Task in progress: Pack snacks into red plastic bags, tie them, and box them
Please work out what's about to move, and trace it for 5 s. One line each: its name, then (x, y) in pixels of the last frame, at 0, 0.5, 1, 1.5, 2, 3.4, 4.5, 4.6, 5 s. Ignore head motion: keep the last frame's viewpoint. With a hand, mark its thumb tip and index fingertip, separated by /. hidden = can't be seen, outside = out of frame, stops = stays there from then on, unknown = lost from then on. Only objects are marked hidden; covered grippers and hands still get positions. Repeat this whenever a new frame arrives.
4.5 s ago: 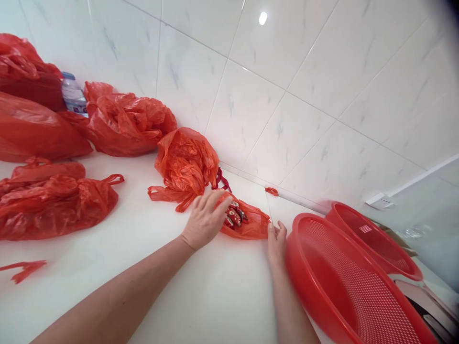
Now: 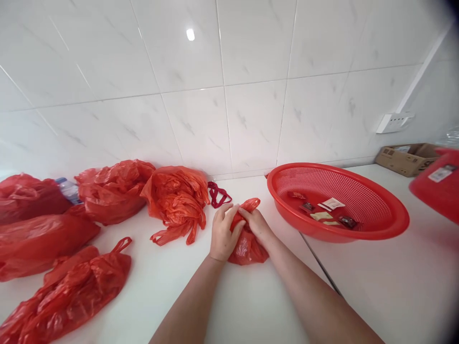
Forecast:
red plastic bag: (247, 244) (245, 245) (251, 240) (240, 229) (221, 251) hidden hidden hidden hidden
red plastic bag: hidden hidden hidden hidden hidden hidden (233, 214) (240, 223) (220, 220)
left hand: (240, 221)/(239, 208) (230, 216)/(232, 221) (240, 224)/(239, 224) (210, 213)/(208, 212) (203, 247)/(208, 233) (186, 203)/(188, 193) (218, 215)/(212, 219) (226, 221)/(221, 221) (194, 221)/(194, 221)
right hand: (239, 208)/(240, 214) (239, 225)/(241, 220) (249, 216)/(245, 207) (260, 207)/(262, 203) (252, 213)/(251, 216) (249, 216)/(250, 223) (234, 226)/(235, 230) (232, 229)/(234, 230) (251, 209)/(254, 211)

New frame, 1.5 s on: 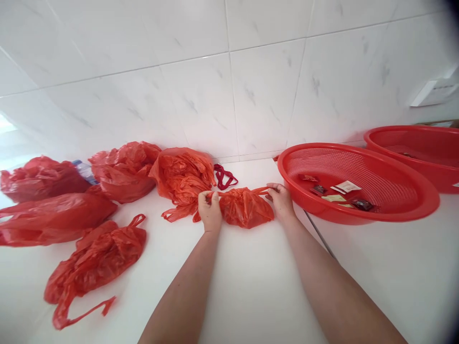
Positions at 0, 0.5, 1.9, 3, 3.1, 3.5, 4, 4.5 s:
red plastic bag: (245, 208) (226, 228) hidden hidden hidden hidden hidden hidden
red plastic bag: hidden hidden hidden (239, 194) (246, 202) (225, 200) (236, 193) (241, 199)
left hand: (216, 193)/(214, 192) (210, 224)/(214, 211) (192, 183)/(194, 174) (223, 195)/(218, 198) (231, 201)/(227, 200) (201, 200)/(201, 200) (211, 208)/(206, 188) (240, 214)/(240, 214)
right hand: (267, 188)/(268, 184) (258, 194)/(257, 197) (255, 196)/(255, 204) (239, 205)/(241, 209) (237, 208)/(240, 209) (257, 190)/(260, 192) (266, 187)/(266, 186) (240, 204)/(238, 197)

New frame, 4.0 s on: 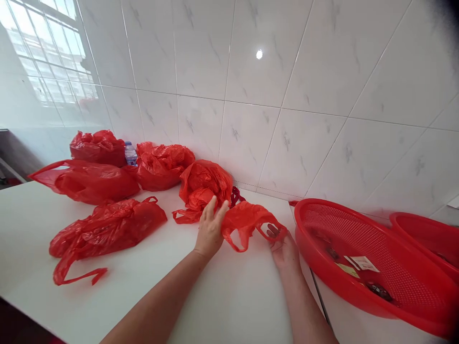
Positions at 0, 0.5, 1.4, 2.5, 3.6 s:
red plastic bag: (250, 221) (253, 229) (242, 240) (238, 264) (241, 256)
left hand: (223, 226)/(226, 205) (250, 243)/(248, 242) unknown
right hand: (279, 227)/(279, 226) (252, 233)/(250, 226) (265, 231)/(256, 232) (245, 234)/(249, 226) (284, 234)/(285, 224)

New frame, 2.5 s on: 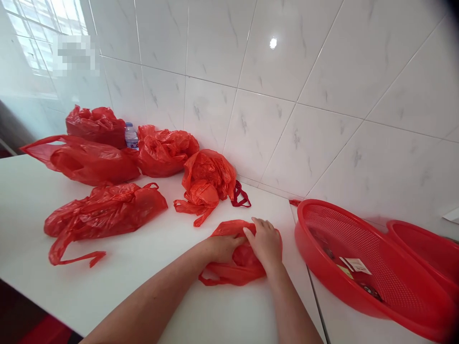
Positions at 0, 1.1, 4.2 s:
red plastic bag: (238, 256) (241, 249) (243, 243)
bunch of yellow, white and dark snack packets: (356, 273) (356, 273) (410, 340)
left hand: (235, 268)/(250, 236) (233, 254)/(250, 236) (226, 222)/(229, 215)
right hand: (248, 228)/(251, 220) (289, 232)/(291, 222) (404, 337)/(379, 311)

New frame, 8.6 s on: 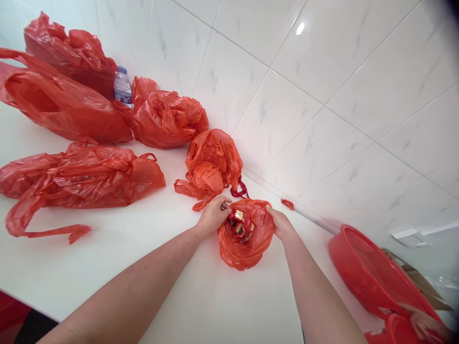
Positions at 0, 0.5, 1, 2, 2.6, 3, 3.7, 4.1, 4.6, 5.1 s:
red plastic bag: (245, 235) (270, 237) (261, 239) (308, 260) (356, 318) (309, 292) (299, 293) (300, 293) (305, 293) (292, 284)
bunch of yellow, white and dark snack packets: (240, 224) (261, 229) (256, 232) hidden hidden hidden hidden hidden hidden hidden
left hand: (229, 211)/(232, 204) (244, 221)/(240, 208) (230, 199)/(225, 192) (249, 180)/(258, 170) (317, 222)/(370, 201) (296, 226)/(308, 214) (286, 227)/(295, 227) (293, 231)/(288, 223) (276, 216)/(275, 218) (276, 223)/(275, 226)
right hand: (267, 205)/(264, 207) (290, 238)/(289, 231) (291, 255)/(273, 245) (382, 256)/(378, 259) (335, 239)/(314, 218) (307, 213)/(293, 230) (301, 217)/(295, 235) (306, 217)/(284, 207) (309, 241)/(289, 238) (294, 228)/(283, 212)

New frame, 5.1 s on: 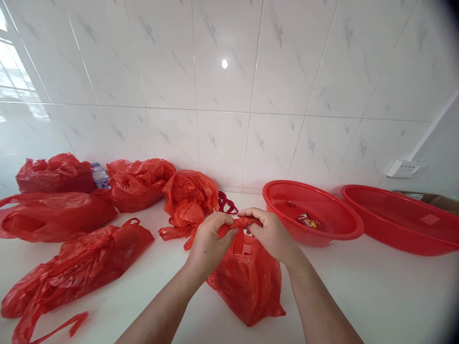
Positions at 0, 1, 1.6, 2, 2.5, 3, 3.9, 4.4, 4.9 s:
red plastic bag: (247, 275) (251, 278) (176, 249) (102, 236) (106, 234) stops
red plastic bag: hidden hidden hidden (188, 219) (188, 219) (184, 208) (198, 224) (207, 235) (216, 242)
left hand: (234, 228)/(235, 231) (236, 272)/(237, 236) (150, 249)/(167, 221) (117, 249)/(98, 236) (173, 229)/(177, 216) (170, 200)/(172, 201) unknown
right hand: (250, 224)/(238, 216) (257, 226)/(255, 223) (253, 231)/(252, 227) (252, 233)/(249, 229) (251, 234)/(248, 230) (251, 233)/(247, 230) (247, 228)/(239, 235) (265, 219)/(266, 228) (229, 246)/(228, 244)

